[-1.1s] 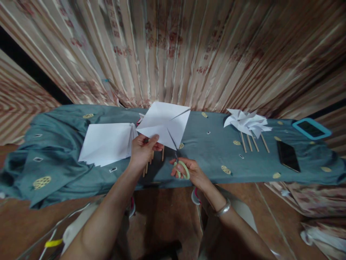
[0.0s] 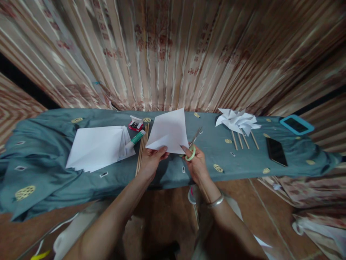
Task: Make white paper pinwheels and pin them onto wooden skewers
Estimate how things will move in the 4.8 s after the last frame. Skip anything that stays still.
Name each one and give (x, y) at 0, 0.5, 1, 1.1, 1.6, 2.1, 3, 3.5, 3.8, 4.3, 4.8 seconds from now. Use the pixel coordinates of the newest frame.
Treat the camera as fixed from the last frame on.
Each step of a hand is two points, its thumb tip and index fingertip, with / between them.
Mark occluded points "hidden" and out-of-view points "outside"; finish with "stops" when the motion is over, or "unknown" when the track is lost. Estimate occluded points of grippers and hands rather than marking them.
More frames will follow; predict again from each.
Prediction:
slit white paper square: (169, 132) (170, 132) (169, 149) (164, 145) (151, 122) (153, 123) (154, 124) (152, 123) (152, 123) (157, 126) (161, 129)
green-handled scissors: (192, 144) (194, 145) (198, 149) (197, 149) (165, 169) (165, 167) (165, 166) (164, 166) (164, 165) (166, 163) (167, 162)
left hand: (170, 147)/(165, 145) (173, 148)/(167, 145) (161, 143)/(157, 141) (157, 140)/(153, 139) (142, 125)/(137, 123) (145, 126)/(141, 126) (147, 127)/(142, 126) (145, 127)/(141, 126) (146, 127)/(141, 127) (149, 129)/(144, 127) (152, 132)/(148, 129)
right hand: (182, 146)/(185, 145) (181, 149)/(186, 144) (190, 156)/(189, 150) (191, 152)/(187, 151) (162, 179)/(156, 175) (161, 175)/(154, 171) (158, 175)/(156, 170) (156, 176)/(156, 171) (156, 175)/(157, 170) (157, 173)/(158, 168) (159, 170)/(158, 166)

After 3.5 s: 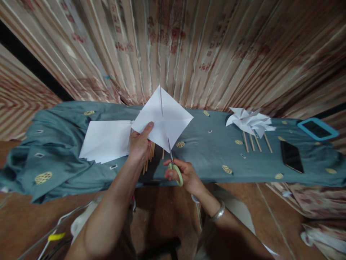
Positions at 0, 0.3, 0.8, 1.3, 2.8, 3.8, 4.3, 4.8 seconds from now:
slit white paper square: (163, 118) (163, 119) (167, 122) (171, 125) (174, 128) (171, 141) (164, 122) (169, 120)
green-handled scissors: (172, 162) (172, 162) (174, 160) (176, 159) (178, 158) (189, 169) (178, 167) (174, 163)
left hand: (156, 121)/(151, 121) (156, 122)/(151, 122) (160, 124)/(154, 122) (162, 128)/(157, 125) (167, 131)/(162, 128) (163, 139)/(159, 137) (156, 128)/(151, 128) (163, 128)/(159, 128)
right hand: (165, 172)/(164, 167) (165, 171)/(165, 166) (166, 169)/(166, 164) (168, 166)/(166, 162) (169, 164)/(169, 162) (180, 172)/(180, 171) (177, 174)/(169, 170) (169, 168)/(165, 164)

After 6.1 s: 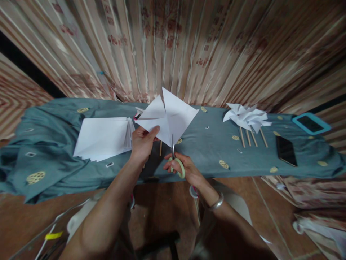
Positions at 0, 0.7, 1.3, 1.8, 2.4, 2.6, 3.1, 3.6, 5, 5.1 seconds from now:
slit white paper square: (167, 116) (165, 116) (168, 118) (168, 118) (170, 121) (170, 122) (173, 124) (174, 126) (191, 148) (191, 148)
green-handled scissors: (174, 157) (174, 157) (175, 155) (175, 155) (177, 154) (177, 154) (178, 153) (179, 154) (214, 141) (215, 142)
left hand: (160, 127)/(156, 128) (159, 127)/(156, 127) (162, 128)/(158, 129) (161, 128)/(158, 128) (164, 130)/(161, 131) (164, 131)/(161, 133) (166, 132)/(163, 133) (167, 134)/(164, 134) (183, 149)/(180, 141) (182, 150)/(178, 137)
right hand: (167, 161)/(165, 161) (166, 163)/(166, 161) (167, 162)/(167, 159) (166, 161)/(167, 160) (168, 160)/(169, 159) (168, 160)/(169, 159) (168, 159)/(170, 158) (168, 158)/(171, 159) (213, 149)/(222, 140) (214, 148)/(222, 140)

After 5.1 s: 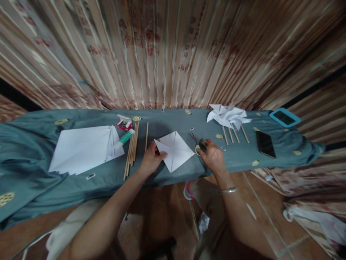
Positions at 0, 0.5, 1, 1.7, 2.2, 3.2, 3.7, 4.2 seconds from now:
green and white glue stick: (126, 137) (126, 137) (126, 139) (164, 148) (177, 143) (182, 140) (178, 141) (178, 140)
white glue stick cap: (118, 145) (118, 145) (133, 151) (160, 162) (160, 167) hidden hidden hidden
left hand: (167, 154)/(163, 142) (161, 152)/(159, 139) (127, 143)/(127, 134) (166, 149)/(167, 144) (166, 146)/(172, 153) (174, 162)/(175, 155) stops
right hand: (199, 149)/(206, 141) (178, 153)/(177, 143) (169, 154)/(167, 144) (168, 143)/(162, 144) (180, 137)/(177, 139) (177, 142)/(179, 141) (172, 146)/(176, 145) (173, 145)/(175, 145)

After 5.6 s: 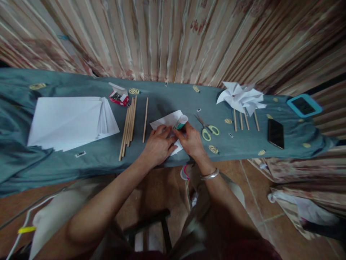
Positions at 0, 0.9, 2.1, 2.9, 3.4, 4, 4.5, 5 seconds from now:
green and white glue stick: (181, 123) (179, 126) (181, 126) (181, 123) (182, 122) (200, 116) (191, 116) (180, 118)
left hand: (175, 145)/(176, 139) (175, 146)/(175, 140) (175, 146)/(176, 139) (175, 146)/(178, 137) (176, 146)/(177, 137) (175, 147)/(177, 138) (157, 131)/(160, 114) (161, 133)/(159, 125)
right hand: (174, 130)/(176, 128) (174, 132)/(175, 128) (176, 132)/(177, 129) (176, 129)/(178, 127) (175, 128)/(177, 128) (189, 119)/(189, 121) (181, 120)/(184, 118) (174, 121)/(174, 118)

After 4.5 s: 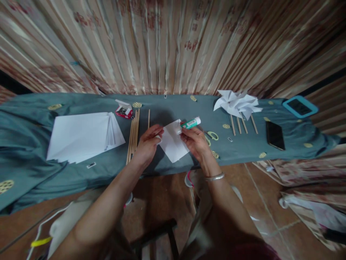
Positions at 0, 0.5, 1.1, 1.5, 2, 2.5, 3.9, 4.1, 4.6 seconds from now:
slit white paper square: (175, 140) (175, 140) (175, 140) (175, 140) (175, 140) (175, 140) (180, 130) stops
green and white glue stick: (190, 125) (180, 127) (169, 132) (168, 135) (159, 133) (130, 129) (130, 124) stops
white glue stick cap: (158, 138) (157, 138) (157, 139) (156, 142) (146, 138) (120, 135) (121, 130) stops
left hand: (160, 140)/(162, 124) (163, 142)/(162, 135) (161, 142)/(159, 131) (158, 142)/(161, 131) (152, 139)/(154, 132) (124, 134)/(124, 130) (179, 162)/(182, 144) (179, 163)/(182, 145) (179, 163)/(180, 146)
right hand: (181, 129)/(183, 127) (174, 130)/(175, 128) (165, 137)/(166, 132) (160, 141)/(162, 136) (165, 137)/(165, 132) (180, 158)/(178, 148) (184, 146)/(182, 148) stops

